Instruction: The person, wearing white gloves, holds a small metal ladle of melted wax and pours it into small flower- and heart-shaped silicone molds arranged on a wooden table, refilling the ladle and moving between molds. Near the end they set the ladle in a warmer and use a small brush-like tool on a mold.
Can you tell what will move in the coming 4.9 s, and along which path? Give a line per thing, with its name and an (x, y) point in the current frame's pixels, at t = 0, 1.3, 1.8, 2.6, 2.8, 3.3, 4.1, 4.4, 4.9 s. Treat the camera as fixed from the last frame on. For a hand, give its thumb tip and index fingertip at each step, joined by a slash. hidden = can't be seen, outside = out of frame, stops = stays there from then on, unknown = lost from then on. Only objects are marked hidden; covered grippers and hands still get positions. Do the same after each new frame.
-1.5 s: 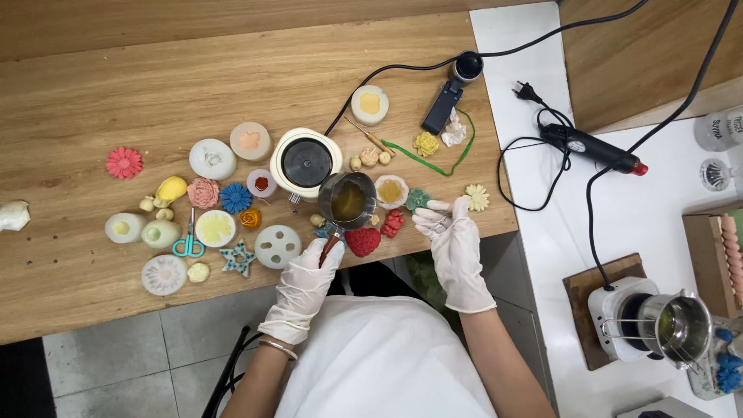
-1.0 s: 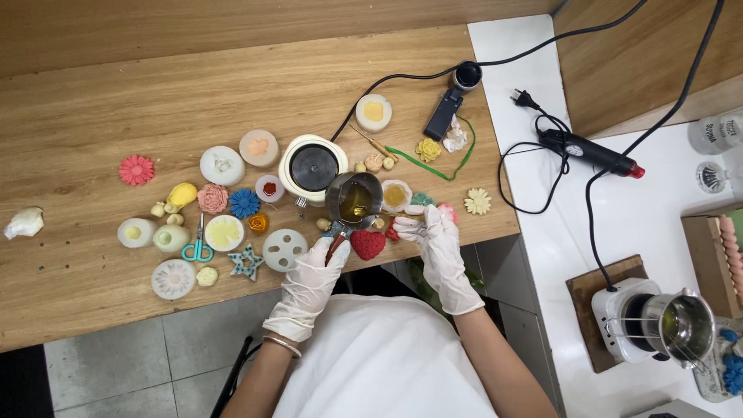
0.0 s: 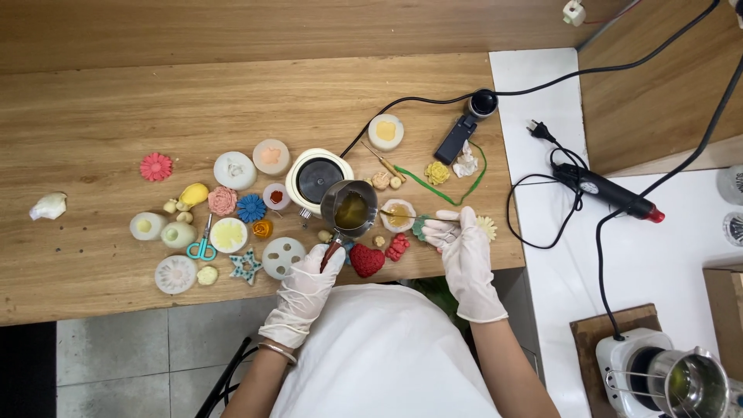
thin gold spoon: (416, 217) (421, 215) (390, 221) (423, 216) (412, 216) (390, 219) (410, 221) (387, 221) (419, 217)
right hand: (471, 211)/(442, 216) (471, 213)/(442, 216) (424, 216)/(403, 218) (474, 217)/(444, 218) (464, 215)/(434, 216) (437, 215)/(411, 216) (464, 217)/(435, 220) (423, 216)/(401, 220) (468, 216)/(439, 215)

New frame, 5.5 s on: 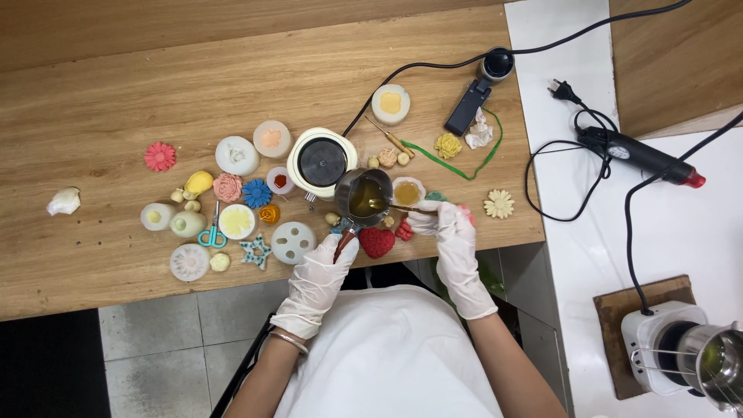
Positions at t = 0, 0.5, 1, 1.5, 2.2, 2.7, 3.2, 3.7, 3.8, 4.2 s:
thin gold spoon: (404, 208) (419, 203) (439, 204) (402, 210) (435, 202) (407, 198) (416, 193) (437, 202) (438, 202) (402, 198)
left hand: (355, 242)/(345, 245) (354, 243)/(344, 246) (353, 244)/(344, 245) (357, 245)/(348, 246) (357, 242)/(348, 245) (362, 236)/(350, 240) (365, 230)/(356, 236) (360, 230)/(351, 232) (356, 227)/(349, 227) (352, 227)/(345, 228)
right hand: (446, 204)/(420, 206) (473, 200)/(442, 200) (497, 199)/(464, 203) (437, 202)/(416, 207) (488, 195)/(459, 199) (449, 191)/(426, 194) (463, 181)/(437, 187) (490, 191)/(462, 199) (493, 194)/(464, 201) (445, 195)/(423, 196)

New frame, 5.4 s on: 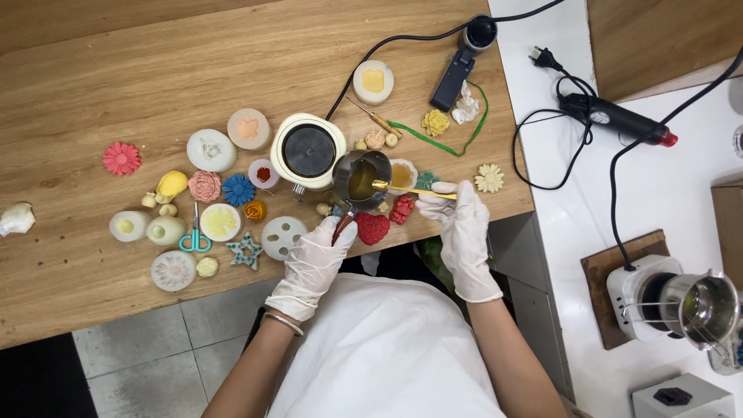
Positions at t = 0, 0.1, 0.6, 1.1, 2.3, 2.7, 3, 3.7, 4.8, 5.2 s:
thin gold spoon: (414, 190) (403, 188) (417, 176) (416, 177) (425, 182) (399, 174) (399, 171) (423, 178) (426, 176) (414, 176)
right hand: (468, 183)/(439, 187) (452, 181)/(425, 186) (472, 162)/(440, 169) (468, 155)/(439, 169) (480, 164)/(449, 174) (440, 161)/(415, 168) (450, 153)/(421, 164) (476, 159)/(443, 173) (481, 161)/(450, 171) (467, 159)/(436, 172)

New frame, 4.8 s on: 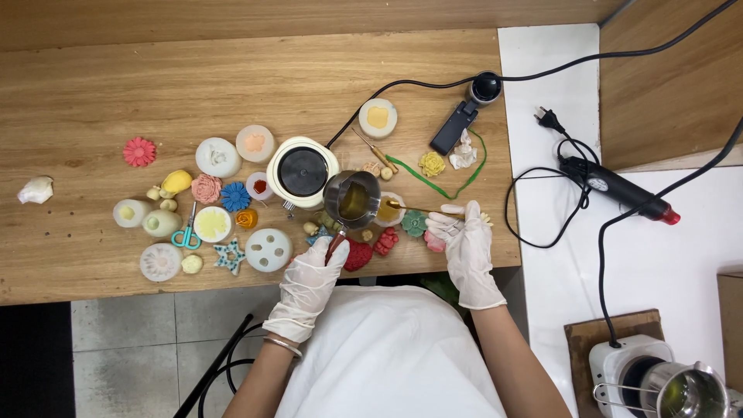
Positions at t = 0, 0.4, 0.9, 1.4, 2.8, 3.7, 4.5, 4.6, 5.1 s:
thin gold spoon: (423, 210) (407, 209) (396, 207) (417, 211) (417, 210) (403, 208) (393, 209) (391, 210) (407, 203)
right hand: (478, 203)/(447, 209) (459, 199)/(430, 207) (445, 196)/(417, 203) (470, 198)/(440, 207) (470, 198)/(439, 208) (452, 197)/(424, 205) (429, 204)/(412, 207) (420, 203)/(403, 206) (454, 197)/(430, 202)

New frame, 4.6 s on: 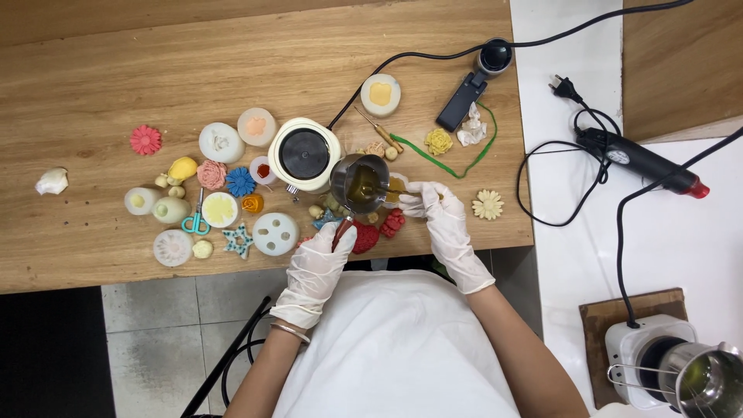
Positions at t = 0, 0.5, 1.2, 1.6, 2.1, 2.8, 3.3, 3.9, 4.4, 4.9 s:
thin gold spoon: (398, 193) (415, 186) (403, 191) (402, 192) (428, 199) (402, 188) (428, 193) (407, 196) (412, 191) (430, 197)
right hand: (429, 185)/(411, 188) (464, 178)/(440, 184) (449, 180)/(425, 188) (448, 179)/(425, 187) (478, 186)/(452, 196) (443, 179)/(420, 185) (482, 186)/(454, 192) (451, 183)/(427, 193) (466, 182)/(435, 188) (488, 184)/(453, 195)

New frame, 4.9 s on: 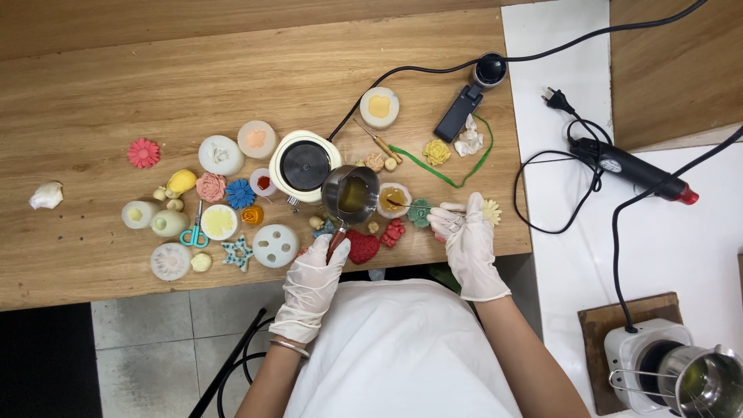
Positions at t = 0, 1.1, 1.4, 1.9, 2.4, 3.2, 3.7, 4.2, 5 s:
thin gold spoon: (424, 208) (425, 204) (423, 204) (396, 203) (424, 203) (401, 202) (423, 201) (421, 206) (415, 202)
right hand: (480, 195)/(446, 206) (479, 193)/(447, 201) (482, 189)/(444, 201) (442, 190)/(413, 200) (477, 194)/(446, 200) (439, 190)/(414, 198) (475, 192)/(443, 198) (473, 194)/(442, 204) (466, 194)/(436, 200)

